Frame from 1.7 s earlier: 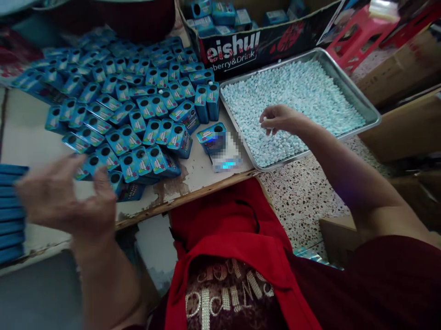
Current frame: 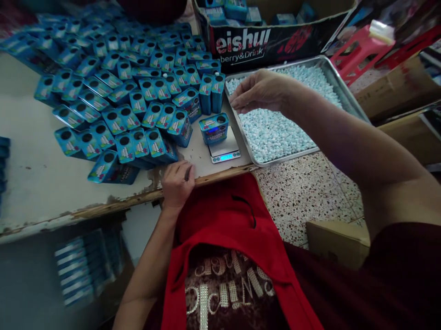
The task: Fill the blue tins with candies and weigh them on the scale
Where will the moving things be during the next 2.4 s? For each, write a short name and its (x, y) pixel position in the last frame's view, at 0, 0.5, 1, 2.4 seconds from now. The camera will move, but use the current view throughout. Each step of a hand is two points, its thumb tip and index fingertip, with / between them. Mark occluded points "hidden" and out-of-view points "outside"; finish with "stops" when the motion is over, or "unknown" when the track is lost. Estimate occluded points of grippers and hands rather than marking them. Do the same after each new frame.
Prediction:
right hand: (221, 109)/(233, 102) (221, 119)/(217, 117) (255, 135)/(250, 123) (218, 126)/(217, 111)

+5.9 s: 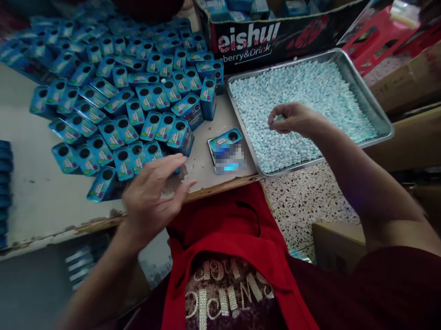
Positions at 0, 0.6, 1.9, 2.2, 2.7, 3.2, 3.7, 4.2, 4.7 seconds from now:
left hand: (192, 177)/(186, 159) (201, 175)/(196, 154) (192, 152)/(197, 153) (193, 156)/(196, 156) (186, 158)/(191, 157) (226, 136)/(231, 132) (197, 151)/(198, 150) (185, 153)/(187, 152) (184, 158)/(187, 157)
right hand: (260, 131)/(270, 125) (230, 137)/(227, 138) (273, 137)/(278, 141) (266, 141)/(270, 139) (238, 129)/(223, 134) (269, 148)/(261, 138) (266, 136)/(268, 132) (240, 135)/(239, 127) (234, 138)/(233, 134)

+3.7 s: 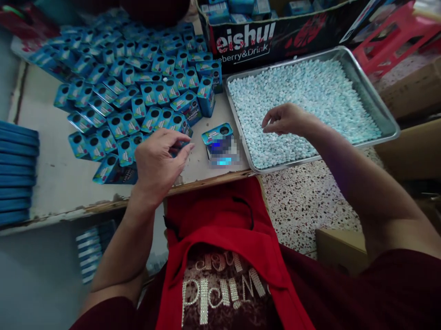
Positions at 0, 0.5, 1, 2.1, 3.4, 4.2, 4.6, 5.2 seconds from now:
left hand: (191, 142)/(192, 142) (180, 144)/(182, 144) (179, 149)/(181, 148) (196, 146)/(194, 135) (197, 148)/(194, 134) (193, 150)/(193, 138) (192, 151)/(192, 143) (209, 175)/(211, 172)
right hand: (262, 133)/(264, 130) (232, 130)/(231, 121) (226, 132)/(225, 128) (252, 124)/(254, 117) (235, 119)/(234, 121) (256, 135)/(259, 126) (244, 122)/(252, 117) (214, 129)/(222, 125)

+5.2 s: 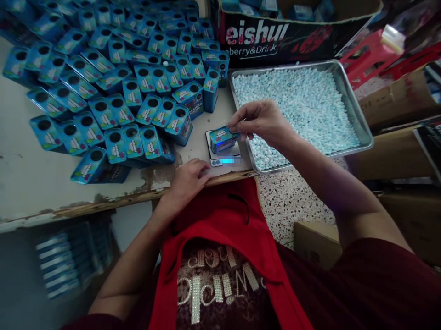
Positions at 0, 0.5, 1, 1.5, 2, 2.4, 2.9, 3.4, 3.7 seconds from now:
blue candy tin: (223, 139) (223, 139) (223, 139) (223, 139) (223, 139) (223, 139) (223, 139) (223, 139) (234, 135)
left hand: (207, 174)/(209, 171) (208, 171)/(209, 172) (204, 169)/(201, 169) (204, 169)/(202, 168) (207, 170)/(202, 168) (207, 172)/(205, 169) (238, 144)/(245, 112) (235, 148)/(231, 106) (227, 140)/(230, 127)
right hand: (224, 129)/(231, 125) (232, 117)/(239, 107) (233, 121)/(238, 117) (225, 131)/(229, 124) (230, 128)/(232, 121) (235, 107)/(239, 117) (267, 76)/(271, 85) (239, 91)/(246, 99) (238, 102)/(246, 105)

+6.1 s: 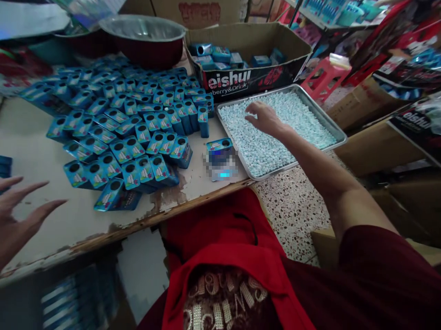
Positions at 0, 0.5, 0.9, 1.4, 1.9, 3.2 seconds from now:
right hand: (245, 117)/(242, 113) (244, 140)/(239, 136) (257, 135)/(261, 128) (235, 137)/(244, 134) (223, 144)/(220, 145) (249, 142)/(252, 139)

